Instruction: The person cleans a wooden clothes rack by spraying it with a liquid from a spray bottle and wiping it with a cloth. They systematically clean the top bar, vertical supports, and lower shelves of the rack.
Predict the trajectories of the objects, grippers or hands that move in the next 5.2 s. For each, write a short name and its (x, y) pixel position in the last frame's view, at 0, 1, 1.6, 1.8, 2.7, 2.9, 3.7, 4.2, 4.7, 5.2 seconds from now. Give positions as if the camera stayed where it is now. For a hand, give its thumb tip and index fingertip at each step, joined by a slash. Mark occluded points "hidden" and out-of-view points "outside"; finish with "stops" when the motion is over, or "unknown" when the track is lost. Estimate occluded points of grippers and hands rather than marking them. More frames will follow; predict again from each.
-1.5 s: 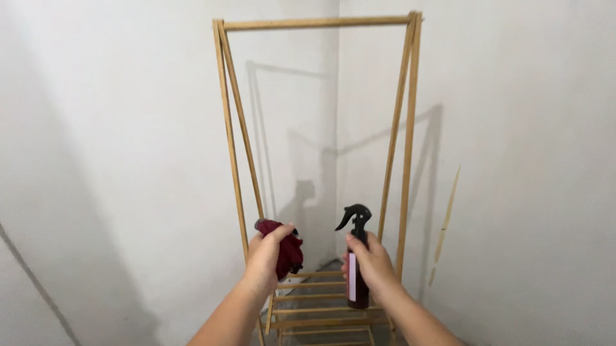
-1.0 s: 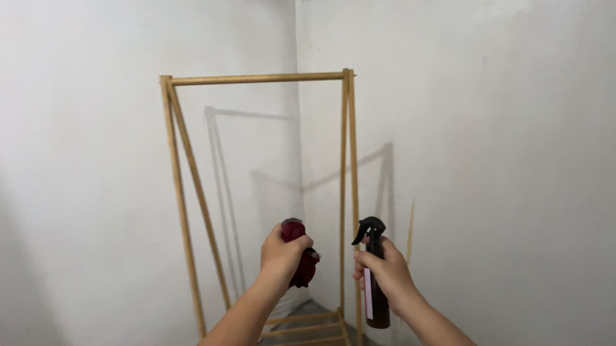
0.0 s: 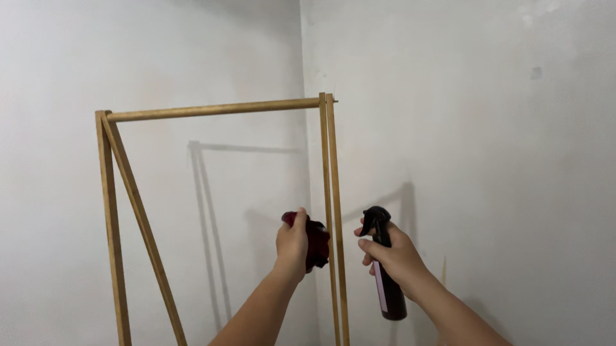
dark spray bottle with black trigger: (386, 264) (366, 223) (375, 252) (374, 235) (342, 248) (318, 253) (284, 215) (290, 144) (305, 165) (310, 175)
dark red cloth: (312, 241) (305, 224) (302, 231) (301, 233) (299, 252) (301, 268) (309, 231) (366, 168) (337, 133) (336, 160)
left hand: (301, 208)/(312, 222) (308, 202)/(304, 207) (306, 207)/(296, 216) (304, 209)/(294, 220) (298, 223)/(301, 235) (300, 240)/(308, 242) (295, 188)/(297, 205) (293, 148)/(281, 125) (320, 149)/(307, 135) (312, 145)/(314, 144)
right hand: (362, 241)/(362, 224) (344, 200)/(340, 206) (352, 234)/(348, 235) (354, 216)/(350, 218) (325, 221)/(317, 227) (304, 226)/(295, 229) (310, 223)/(308, 226) (359, 159)/(369, 155) (323, 126)/(339, 127) (328, 160)/(344, 158)

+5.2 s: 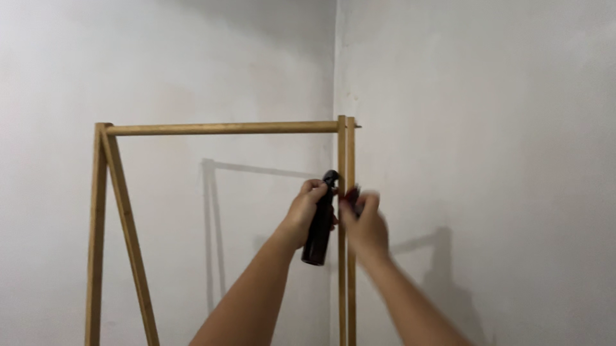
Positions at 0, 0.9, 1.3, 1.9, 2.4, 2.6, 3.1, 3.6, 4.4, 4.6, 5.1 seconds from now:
dark spray bottle with black trigger: (321, 220) (308, 227) (307, 224) (319, 218) (318, 226) (322, 226) (315, 226) (321, 227) (323, 281) (324, 281) (321, 264)
dark red cloth: (352, 204) (338, 145) (346, 272) (354, 126) (352, 255) (358, 161) (352, 322) (359, 195) (356, 285) (358, 249) (354, 253)
left hand: (325, 186)/(328, 184) (326, 198)/(335, 187) (339, 203)/(337, 189) (345, 198)/(345, 183) (344, 203)/(346, 188) (348, 203)/(350, 190) (340, 203)/(341, 191) (345, 202)/(344, 190) (340, 253)/(345, 253) (336, 242)/(340, 256) (341, 228)/(342, 240)
right hand: (342, 204)/(362, 203) (328, 152)/(348, 146) (334, 268)/(355, 264) (344, 122)/(364, 126) (341, 251)/(362, 256) (346, 158)/(369, 160) (339, 322)/(361, 323) (345, 194)/(368, 196) (351, 279)/(365, 281) (345, 236)/(363, 237) (356, 243)/(351, 242)

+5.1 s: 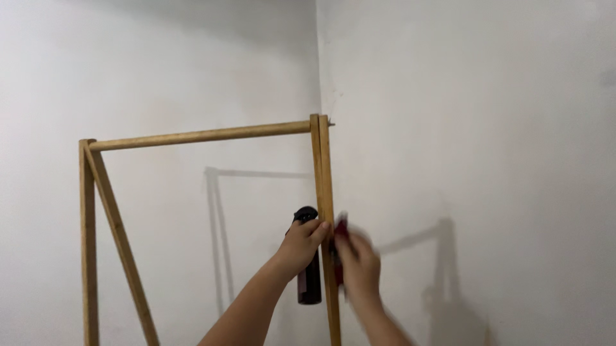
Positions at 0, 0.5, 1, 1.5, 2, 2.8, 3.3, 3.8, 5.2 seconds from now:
dark spray bottle with black trigger: (308, 258) (302, 260) (303, 257) (305, 258) (306, 257) (302, 257) (312, 250) (320, 248) (327, 247)
dark red cloth: (340, 246) (332, 279) (333, 212) (342, 342) (338, 240) (338, 236) (343, 295) (335, 181) (323, 143)
left hand: (326, 222)/(328, 234) (318, 224)/(315, 227) (321, 225)/(322, 233) (321, 225)/(320, 228) (323, 225)/(326, 233) (318, 219)/(323, 228) (333, 237)/(333, 223) (340, 238)/(344, 222) (343, 240)/(347, 226)
right hand: (341, 236)/(337, 235) (335, 273)/(332, 268) (332, 199)/(333, 192) (337, 327)/(338, 323) (331, 223)/(334, 223) (327, 231)/(346, 226) (333, 291)/(353, 290) (342, 191)/(339, 186) (328, 149)/(329, 148)

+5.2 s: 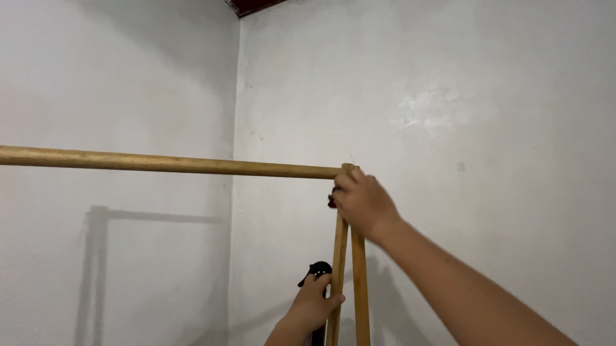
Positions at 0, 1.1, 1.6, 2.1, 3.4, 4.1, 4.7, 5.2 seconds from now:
dark spray bottle with black trigger: (318, 308) (307, 299) (296, 201) (304, 196) (285, 199) (273, 202) (277, 203) (279, 208)
dark red cloth: (335, 198) (344, 208) (345, 185) (340, 197) (327, 209) (314, 193) (314, 247) outside
left hand: (342, 298)/(332, 282) (334, 295)/(328, 278) (302, 159)/(307, 172) (309, 156)/(311, 168) (289, 157)/(290, 173) (276, 159)/(279, 177) (283, 160)/(283, 177) (284, 165)/(285, 181)
right hand: (342, 204)/(341, 203) (334, 234)/(355, 191) (337, 203)/(348, 173) (345, 217)/(351, 181) (322, 235)/(336, 189) (312, 216)/(326, 176) (319, 253)/(316, 232) outside

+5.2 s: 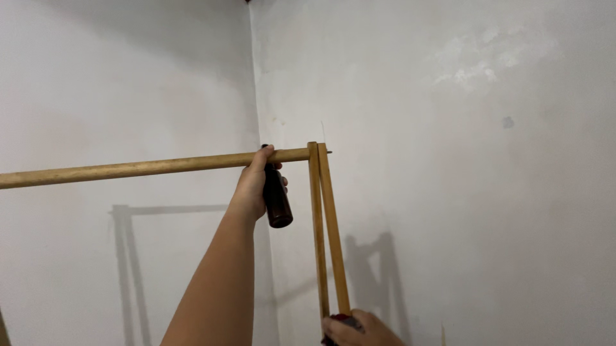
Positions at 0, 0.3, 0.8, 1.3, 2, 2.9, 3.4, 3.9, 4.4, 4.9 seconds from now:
dark spray bottle with black trigger: (274, 188) (277, 189) (250, 222) (288, 335) (264, 337) (263, 344) outside (241, 341) (250, 281) (254, 275)
dark red cloth: (340, 328) (324, 212) outside (324, 255) (282, 323) (289, 311) (267, 331) outside (269, 222) outside
left hand: (271, 145)/(279, 161) (272, 144)/(281, 162) (249, 176)/(257, 194) (296, 285)/(305, 297) (272, 300)/(274, 294) (277, 297)/(272, 298) (251, 313)/(249, 310) (260, 295)/(246, 308) (274, 244)/(254, 254) (273, 238)/(254, 253)
right hand: (324, 322)/(331, 336) (316, 234)/(312, 207) outside (314, 262)/(316, 237) (278, 338)/(269, 324) (282, 329)/(274, 305) (258, 324)/(254, 309) outside/(271, 338) (273, 202)/(261, 215) (266, 332)/(253, 344)

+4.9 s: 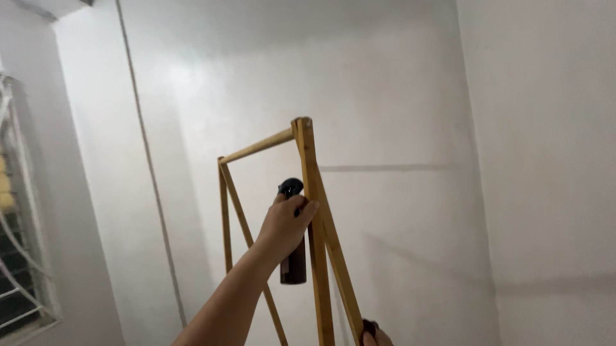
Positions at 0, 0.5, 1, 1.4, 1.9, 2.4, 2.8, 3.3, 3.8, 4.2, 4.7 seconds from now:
dark spray bottle with black trigger: (292, 234) (297, 233) (297, 233) (296, 236) (301, 241) (308, 333) outside outside outside stops
dark red cloth: (370, 333) (337, 228) (360, 326) (338, 244) outside (342, 281) outside (353, 312) outside outside outside
left hand: (315, 203)/(308, 215) (318, 202)/(310, 215) (319, 203)/(312, 212) (318, 205)/(311, 217) (324, 211)/(316, 221) (341, 299)/(331, 320) (345, 324)/(336, 332) (340, 328)/(336, 335) (341, 336)/outside (338, 340)/outside (340, 342)/outside
right hand: (353, 299)/(348, 305) (337, 215)/(328, 210) (357, 319)/(355, 318) (330, 244)/(334, 237) outside (335, 282)/(340, 277) outside (357, 308)/(353, 313) outside outside outside/(355, 335)

